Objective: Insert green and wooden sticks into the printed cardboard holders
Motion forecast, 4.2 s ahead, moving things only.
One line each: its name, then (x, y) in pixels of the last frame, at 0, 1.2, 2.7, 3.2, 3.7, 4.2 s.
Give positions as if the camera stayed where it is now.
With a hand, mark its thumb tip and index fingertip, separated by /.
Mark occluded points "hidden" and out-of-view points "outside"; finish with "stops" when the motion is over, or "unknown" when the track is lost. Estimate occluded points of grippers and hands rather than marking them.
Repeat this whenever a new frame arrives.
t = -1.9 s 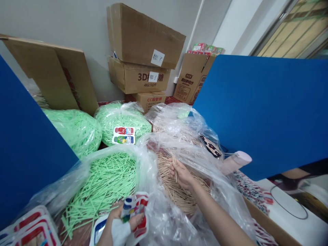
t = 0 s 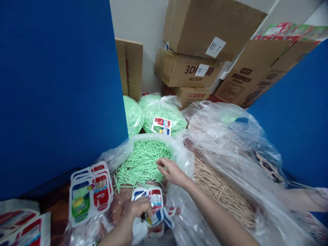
red and green printed holder: (160, 217) (162, 216) (147, 185) (147, 179) (131, 172) (136, 179)
bunch of green sticks: hidden hidden (160, 168) (152, 171) hidden hidden
left hand: (156, 219)/(148, 225) (157, 229)/(149, 227) (145, 190)/(144, 195) (146, 188)/(146, 191) (133, 184)/(130, 187) (132, 191)/(131, 192)
right hand: (162, 168)/(159, 166) (161, 175)/(160, 176) (158, 167)/(152, 167) (157, 177)/(156, 154) (157, 166)/(155, 166) (156, 166)/(157, 159)

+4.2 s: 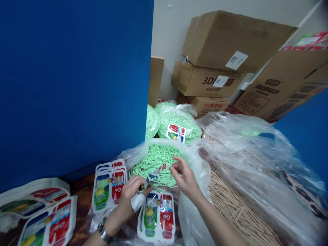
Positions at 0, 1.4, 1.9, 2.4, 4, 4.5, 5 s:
red and green printed holder: (153, 178) (150, 188) (143, 199) (112, 195) (129, 181) stops
red and green printed holder: (158, 216) (158, 216) (158, 216) (158, 216) (177, 207) (182, 206) (186, 204)
left hand: (149, 188)/(148, 188) (150, 185)/(149, 180) (143, 197)/(143, 192) (108, 191)/(102, 185) (186, 211)/(180, 209) unknown
right hand: (172, 169)/(172, 162) (163, 180)/(161, 180) (157, 186)/(153, 182) (167, 200)/(167, 193) (230, 193)/(225, 187) (232, 192)/(227, 191) (240, 188)/(236, 191)

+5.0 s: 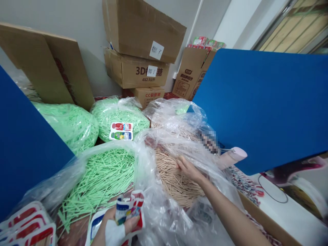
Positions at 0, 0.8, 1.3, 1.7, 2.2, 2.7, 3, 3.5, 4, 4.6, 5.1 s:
red and green printed holder: (129, 212) (164, 187) (157, 185) (150, 190) (101, 240) (108, 239) (113, 235) (110, 237) (99, 210) (92, 210) (91, 212)
bunch of wooden sticks: (179, 161) (190, 158) (165, 178) hidden hidden hidden hidden hidden hidden hidden hidden
bunch of green sticks: hidden hidden hidden hidden hidden hidden hidden (119, 181) (119, 162) (109, 178) (108, 181)
left hand: (141, 215)/(137, 214) (166, 196)/(163, 195) (161, 189)/(159, 187) (156, 185)/(154, 183) (114, 237)/outside outside outside (114, 244)/outside (101, 222)/(91, 238) (96, 220)/(97, 223) (94, 223)/(100, 221)
right hand: (178, 162)/(176, 165) (189, 157)/(186, 154) (174, 170)/(168, 159) (163, 175)/(154, 161) (109, 237)/(120, 231) (124, 186)/(122, 187) (118, 188)/(119, 188) (118, 180)/(119, 184) (117, 156)/(118, 157) (107, 177)/(104, 177) (108, 177)/(103, 180)

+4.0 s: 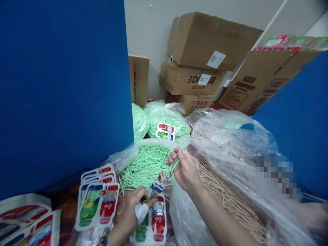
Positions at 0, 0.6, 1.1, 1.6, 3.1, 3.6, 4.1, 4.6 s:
red and green printed holder: (156, 187) (154, 185) (153, 186) (155, 180) (140, 207) (97, 213) (95, 209) (122, 184)
red and green printed holder: (151, 220) (151, 220) (151, 220) (151, 220) (151, 220) (151, 220) (151, 220) (158, 210)
bunch of green sticks: (178, 156) (172, 165) (170, 167) (163, 172) hidden hidden hidden hidden
left hand: (152, 199)/(145, 205) (149, 194)/(151, 197) (148, 195)/(152, 196) (153, 190)/(153, 192) (142, 204)/(142, 198) (99, 210)/(97, 199) (94, 203)/(82, 190) (157, 222)/(147, 186)
right hand: (179, 150)/(176, 152) (172, 164)/(167, 163) (171, 164)/(165, 165) (164, 178)/(164, 157) (158, 186)/(152, 186) (160, 212)/(159, 196) (160, 198)/(157, 189) (158, 202)/(160, 205)

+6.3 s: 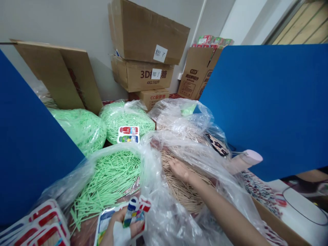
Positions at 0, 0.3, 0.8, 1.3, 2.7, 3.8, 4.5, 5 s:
red and green printed holder: (136, 213) (142, 206) (142, 208) (141, 208) (148, 191) (115, 226) (116, 228) (110, 225)
bunch of wooden sticks: hidden (176, 163) (168, 166) (186, 179) (158, 183) hidden hidden hidden
left hand: (143, 220)/(141, 218) (150, 213)/(146, 210) (149, 215)/(145, 213) (147, 214)/(144, 213) (152, 197)/(154, 191) outside outside (106, 242)/outside
right hand: (171, 166)/(169, 168) (174, 159)/(169, 161) (169, 167)/(167, 166) (183, 177)/(183, 178) (168, 183)/(164, 161) (121, 190)/(122, 188) (122, 187)/(123, 187) (120, 173)/(120, 177)

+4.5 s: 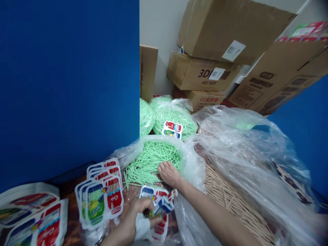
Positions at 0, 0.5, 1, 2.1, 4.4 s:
red and green printed holder: (164, 204) (159, 198) (159, 181) (153, 179) (120, 166)
bunch of green sticks: hidden (168, 161) (189, 155) (144, 178) hidden
left hand: (157, 218)/(149, 218) (153, 209)/(144, 211) (155, 193)/(149, 198) (150, 187)/(148, 173) unknown
right hand: (160, 172)/(160, 172) (166, 160)/(164, 163) (187, 156)/(180, 155) (163, 173)/(162, 173) (184, 173)/(186, 160)

